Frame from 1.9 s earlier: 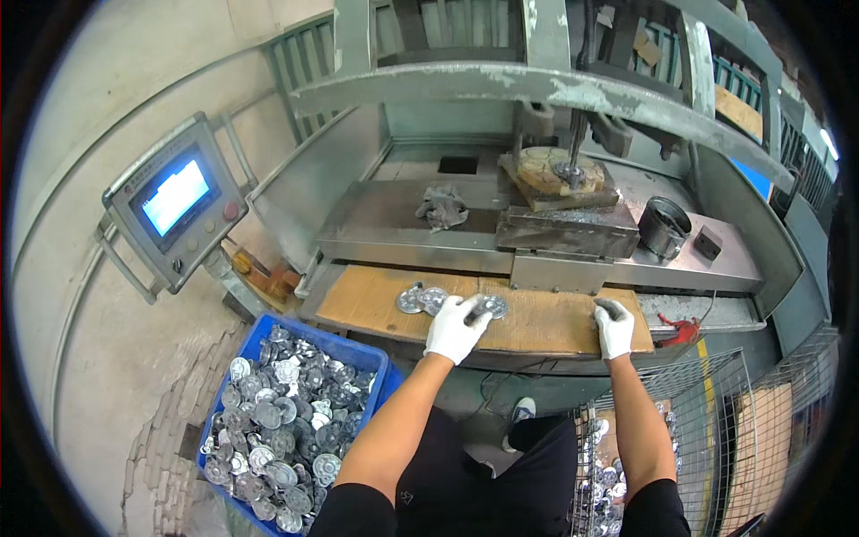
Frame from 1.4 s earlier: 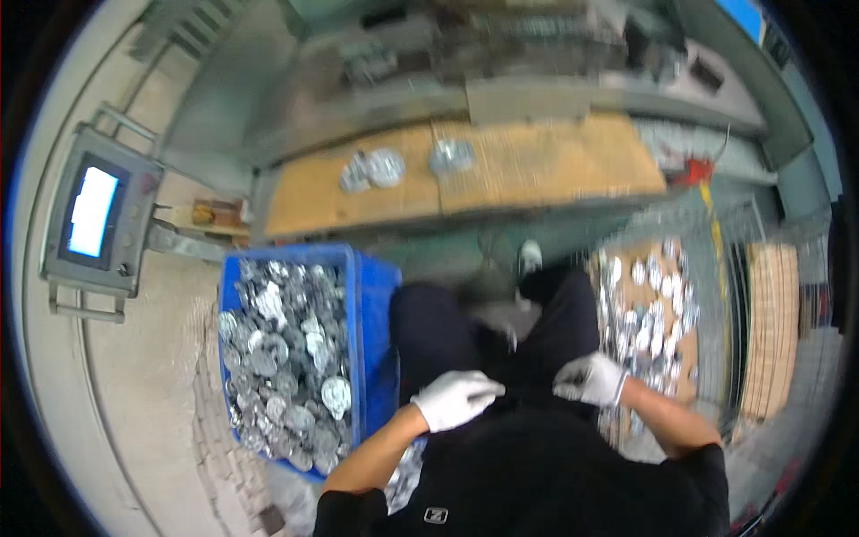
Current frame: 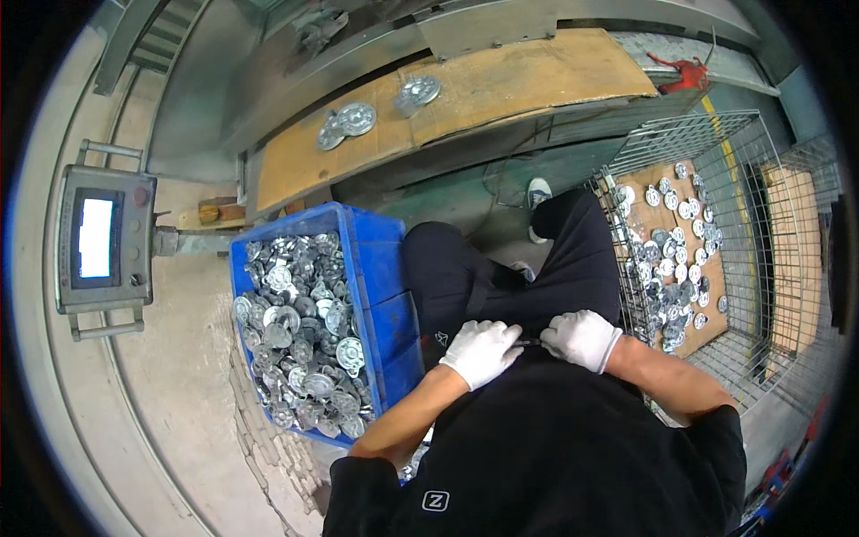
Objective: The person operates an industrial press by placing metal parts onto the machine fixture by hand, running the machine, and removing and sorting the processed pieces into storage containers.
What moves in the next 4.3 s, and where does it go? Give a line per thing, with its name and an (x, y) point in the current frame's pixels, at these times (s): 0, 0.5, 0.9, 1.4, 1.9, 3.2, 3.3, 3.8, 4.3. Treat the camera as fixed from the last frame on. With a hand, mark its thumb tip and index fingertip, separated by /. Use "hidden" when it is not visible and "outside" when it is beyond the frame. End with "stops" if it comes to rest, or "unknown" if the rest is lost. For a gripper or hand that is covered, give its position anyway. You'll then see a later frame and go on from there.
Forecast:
round silver metal casting: outside outside outside outside outside (677, 19) (698, 112) hidden hidden
round silver metal casting: (420, 91) (420, 91) (420, 91) (420, 91) (420, 91) (420, 92) (418, 94) (415, 93) outside
left hand: (520, 351)/(515, 332) (510, 344)/(496, 347) (490, 361)/(489, 357) (488, 362)/(487, 360) (438, 146)/(430, 138) (415, 109)/(407, 105) (411, 111)/(404, 108) (413, 109)/(405, 110) outside
right hand: (548, 347)/(555, 342) (566, 334)/(571, 329) (557, 343)/(555, 339) (555, 347)/(548, 342) (541, 231)/(540, 221) (620, 117)/(628, 95) (643, 168)/(654, 155) (651, 296)/(661, 299) (637, 127)/(637, 109)

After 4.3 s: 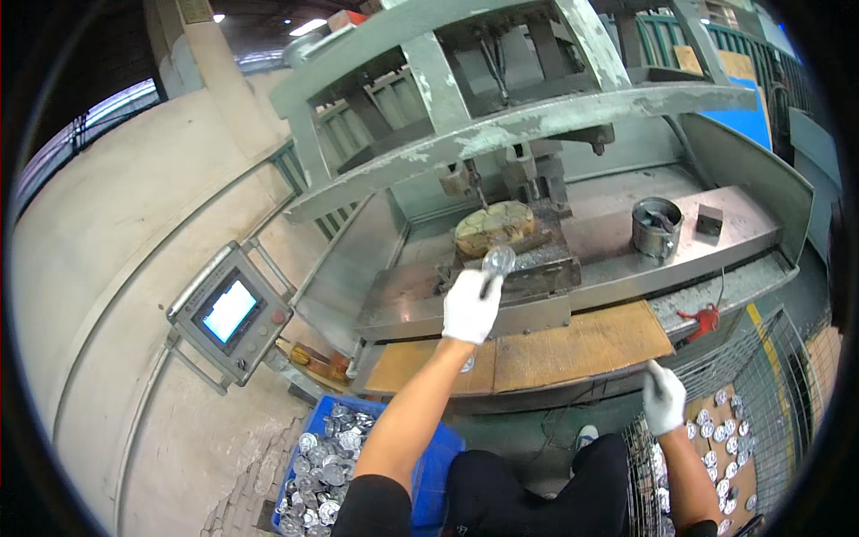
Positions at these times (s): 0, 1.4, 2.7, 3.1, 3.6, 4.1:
round silver metal casting: (499, 260) (483, 232) stops
round silver metal casting: (466, 364) (466, 364) (500, 359) stops
left hand: (498, 281)/(492, 275) (489, 253)/(472, 240) (489, 366)/(487, 365) (488, 376)/(488, 366) (490, 369)/(489, 367) (483, 363)/(483, 364)
right hand: (652, 380)/(652, 367) (590, 344)/(591, 339) (595, 340)/(596, 335) stops

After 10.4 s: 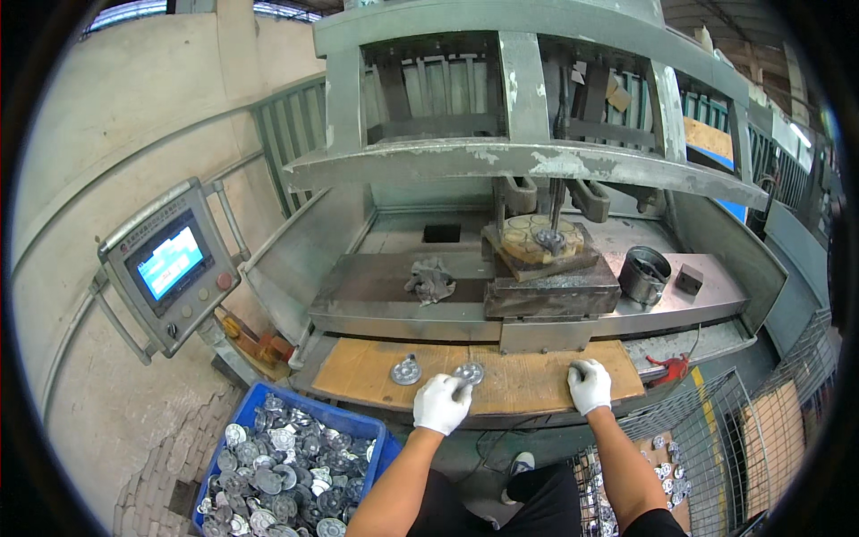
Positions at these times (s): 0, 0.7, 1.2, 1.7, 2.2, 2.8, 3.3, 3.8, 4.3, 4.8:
round silver metal casting: (549, 240) (549, 240) (549, 240) (502, 224) (641, 439) hidden hidden hidden hidden hidden
round silver metal casting: (468, 373) (471, 374) (471, 373) (471, 373) (467, 373) (481, 313) (493, 244) (496, 244) stops
left hand: (469, 387)/(461, 387) (471, 388)/(463, 386) (471, 387)/(463, 386) (471, 388)/(464, 387) (469, 387)/(462, 385) (483, 335)/(477, 331) (509, 249)/(493, 250) (507, 253)/(499, 246) (414, 296)/(410, 286) (421, 359)/(400, 361)
right hand: (574, 369)/(573, 367) (572, 365)/(572, 358) (518, 265)/(520, 258) (515, 243)/(523, 242) (638, 457)/(640, 454) (637, 490)/(643, 483) (581, 379)/(581, 368) (572, 379)/(573, 369) (578, 374)/(578, 365) (580, 373)/(579, 365)

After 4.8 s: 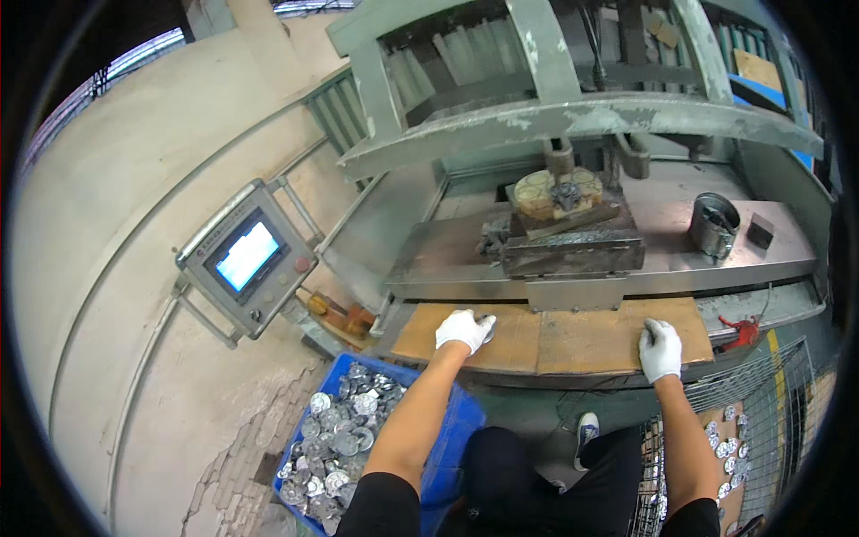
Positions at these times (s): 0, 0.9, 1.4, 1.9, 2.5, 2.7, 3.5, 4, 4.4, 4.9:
round silver metal casting: (483, 332) (508, 338) (513, 323) stops
left hand: (494, 319)/(475, 322) (508, 349)/(498, 341) (518, 332)/(505, 331) stops

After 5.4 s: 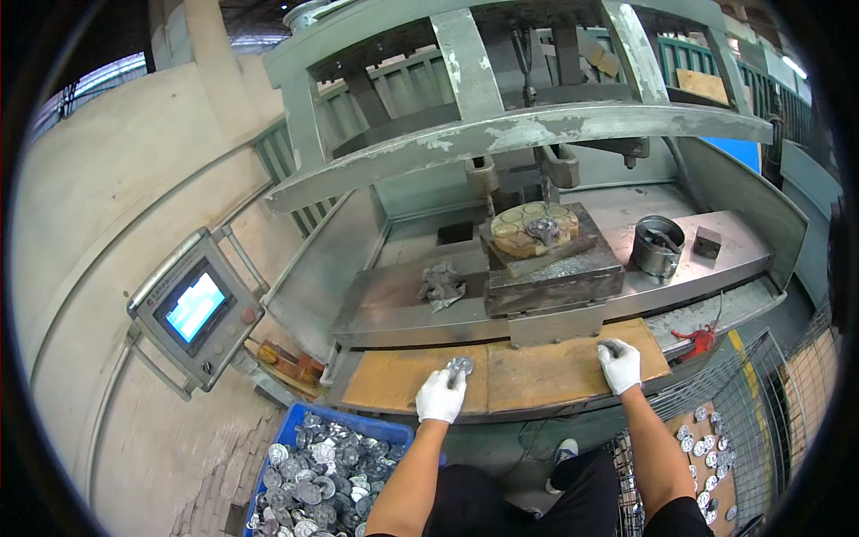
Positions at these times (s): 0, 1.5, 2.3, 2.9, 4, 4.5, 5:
round silver metal casting: (542, 230) (542, 230) (542, 230) (542, 230) (502, 234) (598, 321) hidden
round silver metal casting: (459, 367) (460, 367) (460, 366) (460, 367) (462, 367) (461, 366) (496, 266)
left hand: (462, 376)/(451, 380) (462, 375)/(452, 380) (463, 378)/(458, 378) (464, 377)/(458, 379) (468, 379)/(463, 380) (466, 378)/(458, 380) (495, 284)/(488, 281)
right hand: (601, 348)/(600, 345) (602, 349)/(601, 344) (601, 349)/(601, 344) (603, 348)/(603, 344) (503, 244)/(517, 241) (616, 335)/(619, 331) (672, 508)/(679, 504)

